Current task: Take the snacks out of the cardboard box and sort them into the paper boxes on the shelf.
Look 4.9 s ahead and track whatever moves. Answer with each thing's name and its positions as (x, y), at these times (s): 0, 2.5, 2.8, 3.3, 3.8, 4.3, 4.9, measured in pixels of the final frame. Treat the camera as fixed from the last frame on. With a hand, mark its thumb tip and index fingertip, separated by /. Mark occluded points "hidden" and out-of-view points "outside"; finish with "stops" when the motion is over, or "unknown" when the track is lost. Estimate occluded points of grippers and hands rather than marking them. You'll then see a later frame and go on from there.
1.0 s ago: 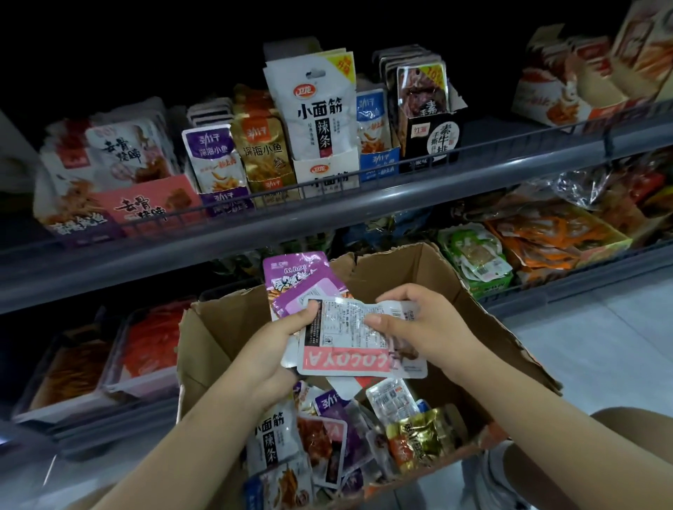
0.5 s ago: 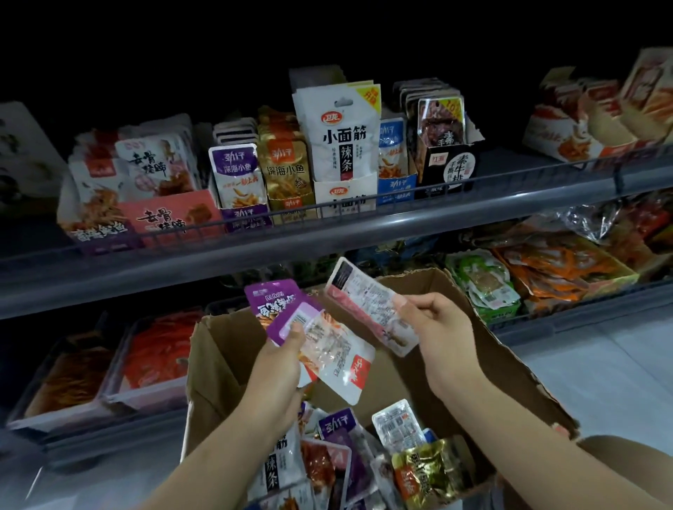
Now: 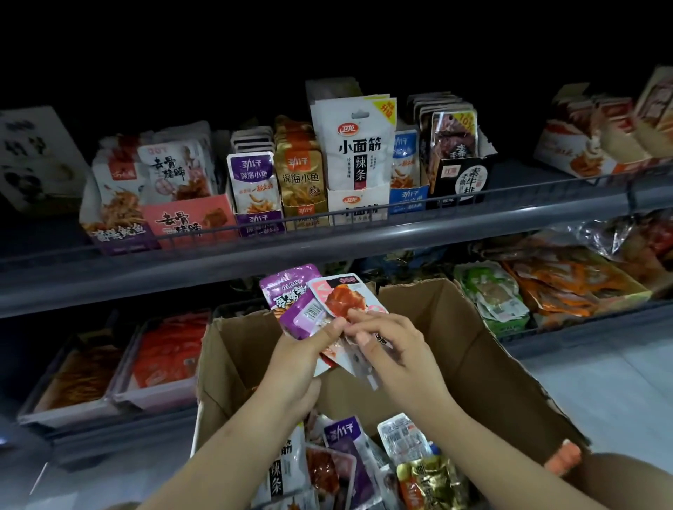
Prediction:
white and pink pork trotter snack packet: (352, 312) (175, 175) stops
purple and white squid snack packet: (313, 325) (166, 249) (198, 249) (240, 194) (191, 248) (160, 216) (109, 176)
purple and white squid snack packet: (291, 294) (94, 244) (124, 237) (185, 253) (181, 245) hidden hidden
left hand: (345, 322)/(343, 307) (163, 237)/(147, 233) (190, 244)/(173, 230) (182, 234)/(192, 230) (184, 238)/(196, 224) (127, 231)/(107, 224) (140, 245)/(95, 208)
right hand: (355, 330)/(342, 326) (158, 154)/(165, 138) (185, 227)/(198, 218) (241, 161)/(244, 170) (189, 245)/(196, 235) (171, 211)/(185, 187) (99, 162)/(81, 119)

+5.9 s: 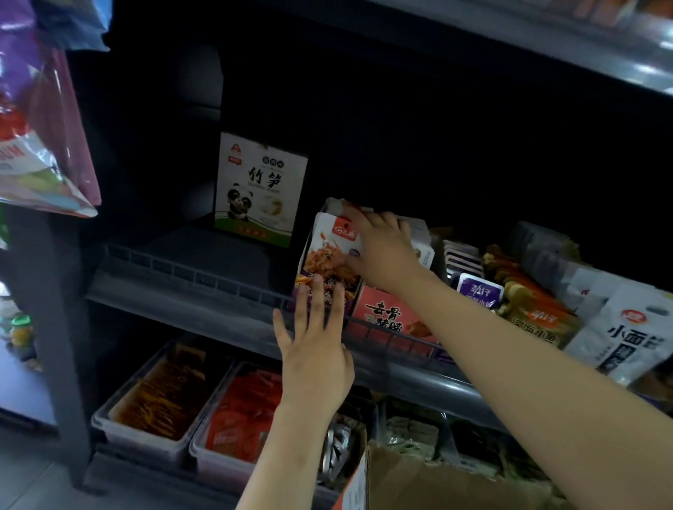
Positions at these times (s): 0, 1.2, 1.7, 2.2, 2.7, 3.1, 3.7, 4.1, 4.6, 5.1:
left hand: (341, 335)/(327, 274) outside outside outside outside outside outside outside outside outside
right hand: (341, 252)/(346, 197) outside outside outside outside outside outside outside outside outside

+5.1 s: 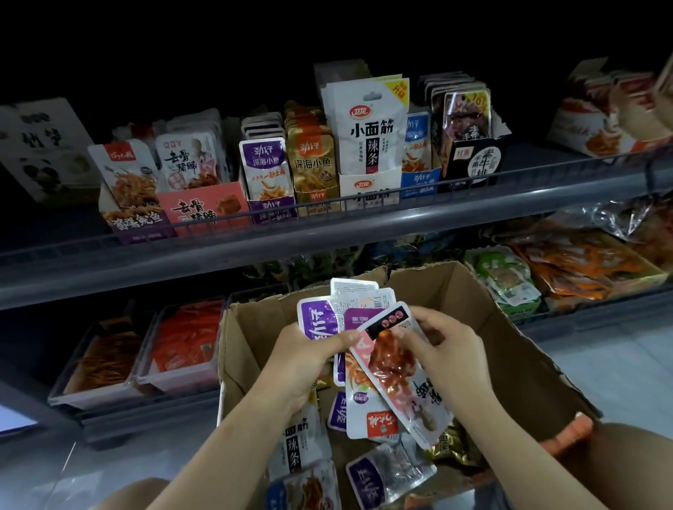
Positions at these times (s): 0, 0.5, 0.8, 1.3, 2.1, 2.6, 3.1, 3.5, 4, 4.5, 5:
white and pink pork trotter snack packet: (402, 374) (363, 300) (315, 252) (196, 143) (186, 162) stops
purple and white squid snack packet: (366, 381) (332, 340) (282, 298) (179, 257) (173, 252) (188, 250) (182, 240) (158, 226) (145, 198) (106, 151) (124, 181)
bunch of purple and white fish snack packets: (339, 310) (276, 284) (212, 261) (101, 243) (97, 241) (107, 236) (97, 237) (66, 244) (61, 249) (79, 249) (93, 245)
left hand: (361, 335)/(353, 326) (308, 294)/(299, 287) (258, 262)/(249, 259) (165, 247)/(152, 248) (161, 240)/(152, 243) (172, 238)/(160, 240) (164, 235)/(151, 238) (131, 235)/(122, 239) (123, 238)/(116, 241) (132, 247)/(121, 254) (128, 245)/(144, 251)
right hand: (396, 325)/(393, 308) (385, 310)/(388, 306) (342, 251)/(343, 247) (205, 108)/(222, 94) (182, 149)/(177, 131) (188, 137)/(188, 131) (163, 177)/(170, 155) (194, 220)/(209, 209) (158, 171)/(163, 169) (107, 120)/(105, 105) (121, 167)/(109, 140)

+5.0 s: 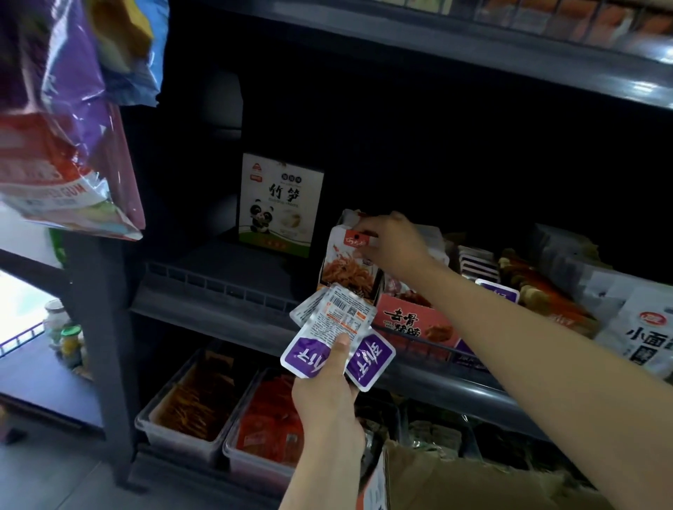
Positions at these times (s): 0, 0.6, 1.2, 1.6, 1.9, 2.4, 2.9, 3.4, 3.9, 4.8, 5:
bunch of purple and white fish snack packets: (334, 333) (380, 339) (512, 391) (578, 489) outside outside outside outside outside (523, 392) (513, 314)
left hand: (342, 335)/(340, 340) (399, 353)/(379, 339) (482, 410)/(465, 392) (526, 439)/(533, 450) outside outside/(553, 507) outside outside/(542, 508) outside/(542, 490) (525, 389)/(521, 361) (521, 311)/(506, 271)
right hand: (354, 251)/(353, 224) (394, 316)/(400, 290) (599, 362)/(599, 365) (663, 482)/(651, 481) outside outside outside outside outside (575, 500)/(577, 434) (550, 494)/(547, 434)

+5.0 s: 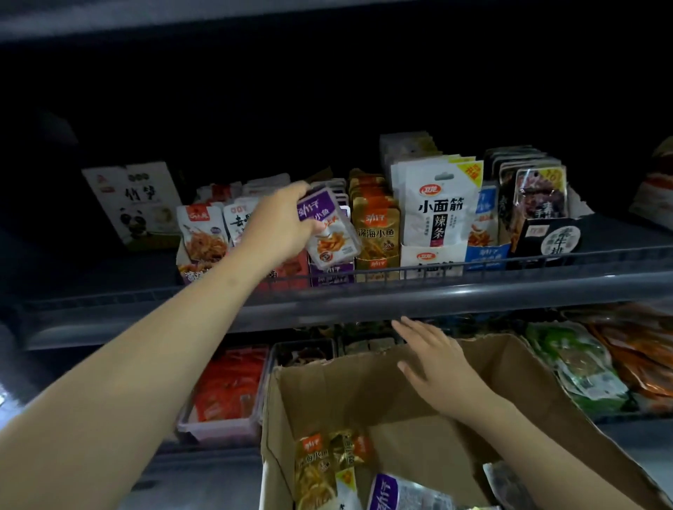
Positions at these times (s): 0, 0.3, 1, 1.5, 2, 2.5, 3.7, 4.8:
bunch of purple and white fish snack packets: (328, 228) (331, 222) (334, 234) (339, 238) (338, 238) (326, 238) stops
bunch of purple and white fish snack packets: (410, 496) (410, 496) (410, 496) (410, 496) (410, 496) (410, 496) outside (475, 482)
left hand: (326, 223)/(311, 193) (329, 213)/(323, 179) (339, 238)/(336, 185) (353, 242)/(352, 194) (340, 239)/(334, 183) (399, 358)/(398, 313) outside (494, 486)/(486, 471)
right hand: (395, 355)/(391, 312) (393, 390)/(386, 338) (390, 385)/(387, 330) (400, 393)/(390, 339) (407, 396)/(397, 341) (448, 458)/(426, 391) outside/(519, 508) (571, 484)/(553, 461)

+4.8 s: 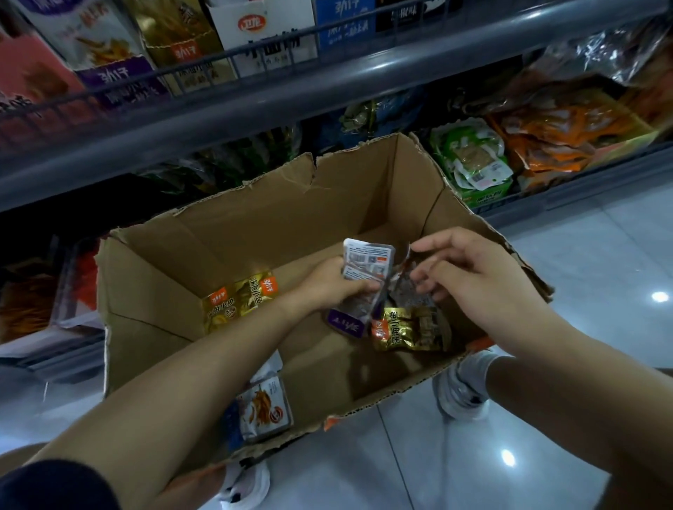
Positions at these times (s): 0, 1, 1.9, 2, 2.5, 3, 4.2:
bunch of purple and white fish snack packets: (360, 287) (397, 316) (315, 289) (312, 287) (316, 252) (315, 255) (360, 219)
blue and white fish snack packet: (408, 289) (415, 302) (193, 370) (180, 372) (124, 294) (55, 293) (56, 257)
left hand: (377, 285)/(372, 275) (425, 310)/(389, 266) (318, 264)/(311, 239) (309, 260)/(301, 239) (268, 247)/(275, 210) (262, 254)/(266, 235) (218, 226)/(227, 203)
right hand: (425, 261)/(408, 246) (439, 243)/(430, 223) (292, 312)/(332, 233) (281, 314)/(318, 232) (299, 243)/(307, 195) (279, 247)/(300, 216) (327, 203)/(317, 187)

